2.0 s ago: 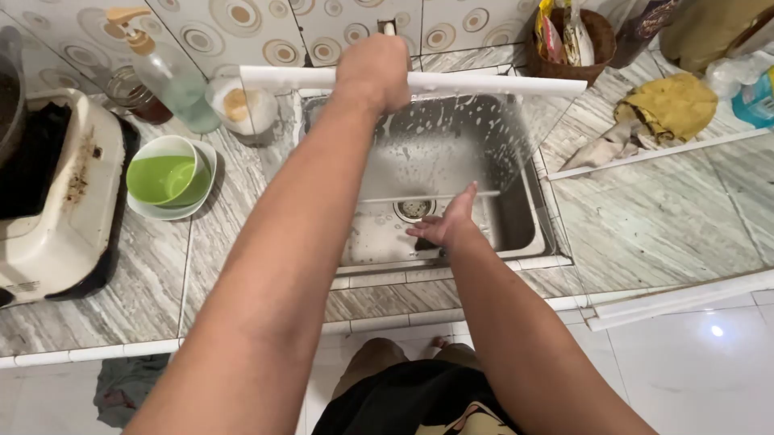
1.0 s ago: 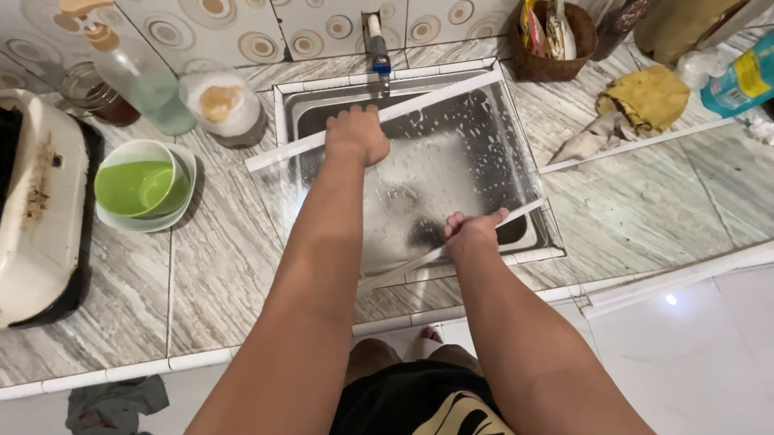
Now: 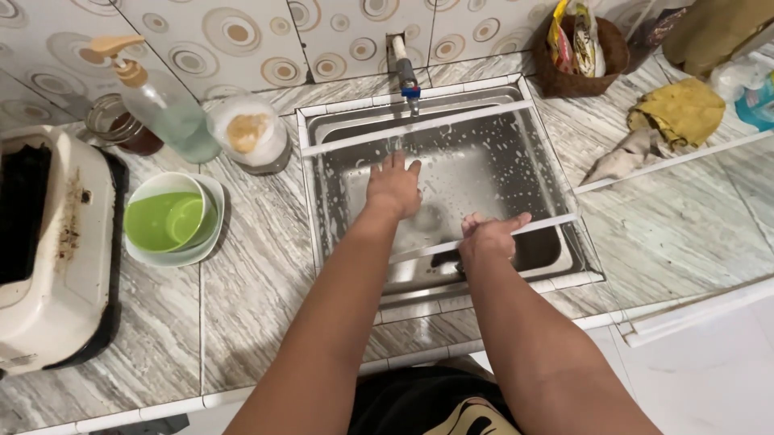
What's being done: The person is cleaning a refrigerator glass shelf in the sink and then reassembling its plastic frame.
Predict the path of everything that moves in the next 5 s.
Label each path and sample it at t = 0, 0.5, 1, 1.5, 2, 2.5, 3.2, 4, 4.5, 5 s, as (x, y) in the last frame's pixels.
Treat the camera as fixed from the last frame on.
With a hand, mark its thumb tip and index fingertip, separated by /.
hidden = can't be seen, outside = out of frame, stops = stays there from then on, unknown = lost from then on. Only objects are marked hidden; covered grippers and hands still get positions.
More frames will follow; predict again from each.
glass shelf with white trim: (435, 184) (433, 169) (431, 163) (426, 165) (427, 165) (436, 158) (436, 158) (436, 158) (436, 158) (428, 161)
yellow sponge: (247, 130) (247, 130) (247, 130) (247, 130) (247, 130) (247, 130) hidden hidden (349, 94) (405, 167)
left hand: (418, 195)/(415, 163) (400, 178)/(408, 153) (404, 170)/(406, 145) (403, 172)/(405, 144) (402, 184)/(401, 151) (345, 131)/(346, 115) (266, 133)/(266, 118) (254, 109)/(262, 108) (349, 102)/(335, 74) (407, 214)/(382, 157)
right hand: (534, 218)/(489, 225) (521, 201)/(477, 207) (514, 189)/(476, 197) (509, 193)/(469, 196) (496, 182)/(508, 220) (373, 114)/(368, 123) (285, 67)/(284, 85) (313, 80)/(302, 108) (356, 80)/(331, 92) (402, 174)/(414, 149)

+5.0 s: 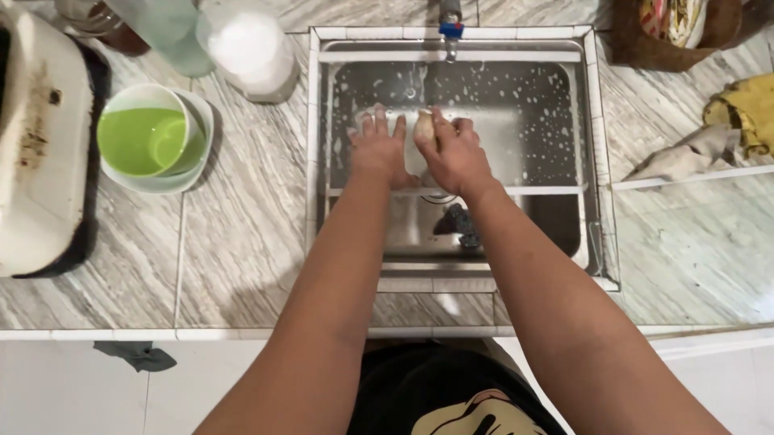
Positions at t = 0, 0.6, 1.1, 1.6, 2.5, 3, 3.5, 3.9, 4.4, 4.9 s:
glass shelf with white trim: (452, 123) (451, 125) (451, 127) (444, 134) (446, 132) (445, 128) (446, 128) (434, 124) (448, 125) (443, 123)
yellow sponge: (424, 128) (423, 141) (439, 115) (519, 80) (474, 57) (520, 52) (417, 68) (565, 81) (447, 120) (482, 151)
left hand: (417, 187)/(400, 114) (411, 210)/(401, 117) (411, 203)/(400, 115) (415, 160)/(385, 96) (407, 135)/(383, 65) (409, 131)/(384, 60) (412, 133)/(383, 62) (381, 108)/(365, 73) (403, 152)/(387, 112) (409, 191)/(406, 141)
right hand: (419, 140)/(439, 110) (416, 162)/(417, 135) (440, 145)/(440, 119) (504, 106)/(526, 77) (469, 74)/(482, 58) (508, 77)/(529, 47) (429, 101)/(436, 75) (548, 110)/(573, 84) (456, 158)/(461, 125) (472, 184)/(484, 186)

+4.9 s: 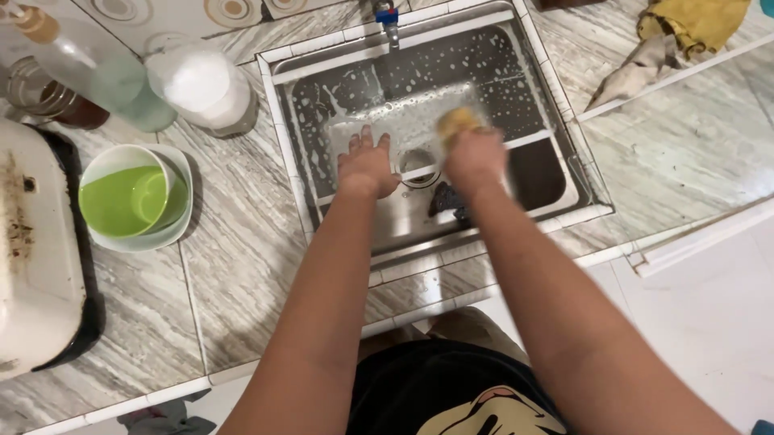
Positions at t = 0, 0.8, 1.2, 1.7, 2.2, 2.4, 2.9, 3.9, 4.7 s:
yellow sponge: (457, 124) (339, 182) (316, 156) (299, 93) (380, 55) (414, 48) (385, 58) (325, 56) (319, 134)
left hand: (399, 178)/(384, 133) (309, 191)/(303, 173) (303, 167)/(294, 143) (307, 145)/(295, 97) (322, 141)/(307, 107) (323, 142)/(305, 103) (312, 119)/(308, 102) (311, 120)/(305, 103) (297, 138)/(294, 133)
right hand: (456, 157)/(467, 157) (347, 207)/(349, 190) (326, 188)/(319, 174) (319, 125)/(305, 101) (390, 86)/(394, 62) (402, 89)/(419, 56) (388, 91)/(394, 71) (338, 83)/(334, 53) (324, 154)/(320, 140)

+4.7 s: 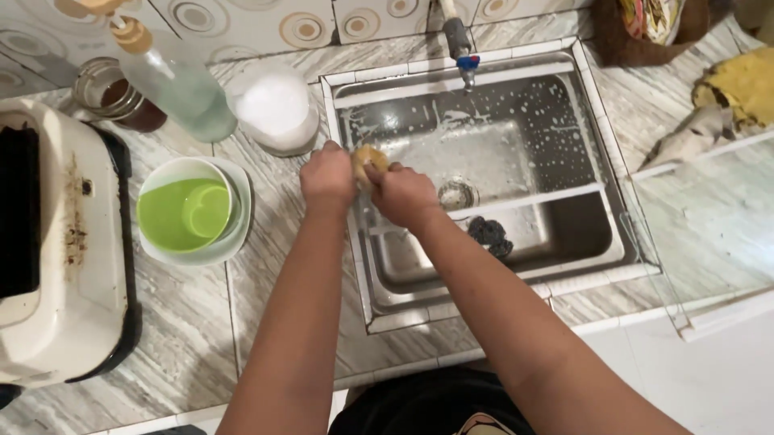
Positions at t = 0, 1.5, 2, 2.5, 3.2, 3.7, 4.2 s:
yellow sponge: (369, 163) (557, 143) (490, 125) (527, 77) (549, 77) (445, 135) (303, 70)
left hand: (341, 163)/(337, 158) (479, 196)/(454, 147) (492, 193)/(457, 125) (472, 196)/(447, 108) (474, 196)/(450, 106) (468, 174)/(431, 126) (323, 159)/(285, 105)
right hand: (373, 183)/(367, 168) (561, 165)/(559, 143) (501, 147)/(493, 126) (525, 106)/(536, 77) (544, 101)/(558, 78) (463, 124)/(457, 132) (309, 99)/(319, 72)

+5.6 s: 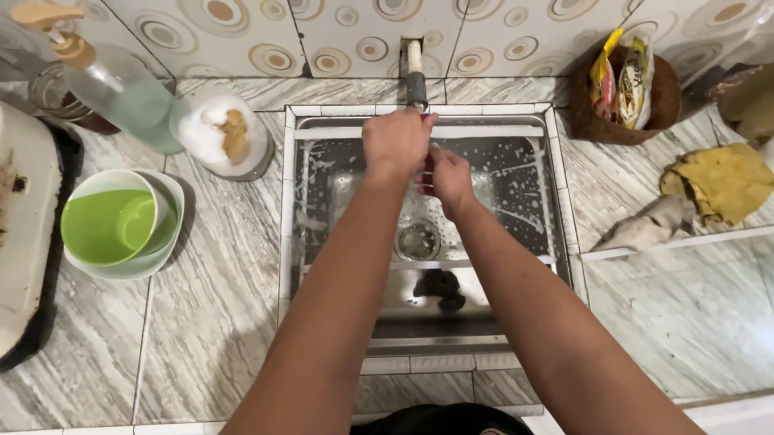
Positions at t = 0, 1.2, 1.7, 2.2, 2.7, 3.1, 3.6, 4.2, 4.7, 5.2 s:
left hand: (435, 116)/(413, 133) (380, 147)/(405, 144) (388, 148)/(409, 148) (393, 151)/(390, 143) (378, 144)/(404, 145) (390, 144)/(410, 140) (390, 145)/(410, 144) (399, 142)/(425, 142) (387, 143)/(404, 145) (391, 140)/(413, 141)
right hand: (434, 146)/(421, 158) (432, 137)/(411, 144) (440, 134)/(414, 141) (439, 147)/(425, 144) (436, 142)/(411, 144) (441, 132)/(409, 140) (440, 130)/(414, 140) (466, 136)/(440, 146) (432, 138)/(408, 142) (436, 131)/(412, 142)

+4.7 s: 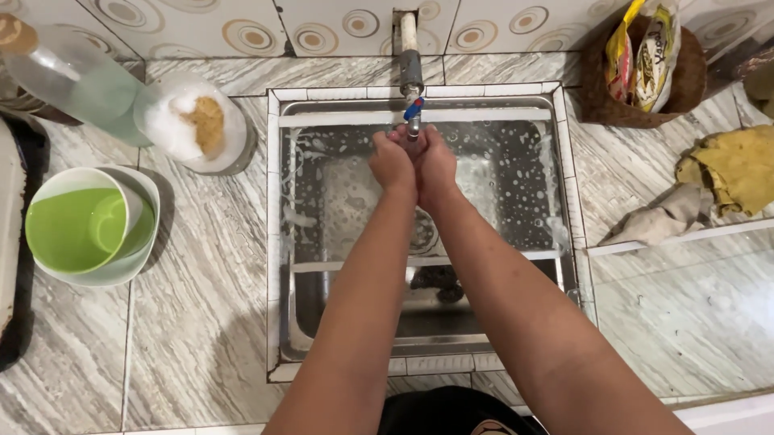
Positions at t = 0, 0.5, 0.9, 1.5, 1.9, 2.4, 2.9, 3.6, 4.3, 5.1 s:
left hand: (380, 131)/(399, 132) (384, 127)/(409, 127) (357, 135)/(363, 125) (379, 123)/(404, 126) (383, 121)/(406, 124) (383, 123)/(404, 126) (382, 124)/(406, 126) (386, 125)/(407, 123) (385, 135)/(388, 138) (342, 211)/(332, 187)
right hand: (430, 126)/(403, 130) (434, 118)/(408, 130) (426, 123)/(395, 123) (439, 119)/(406, 123) (438, 111)/(404, 120) (439, 111)/(409, 122) (446, 115)/(412, 121) (439, 113)/(416, 126) (471, 119)/(449, 133) (363, 220)/(367, 171)

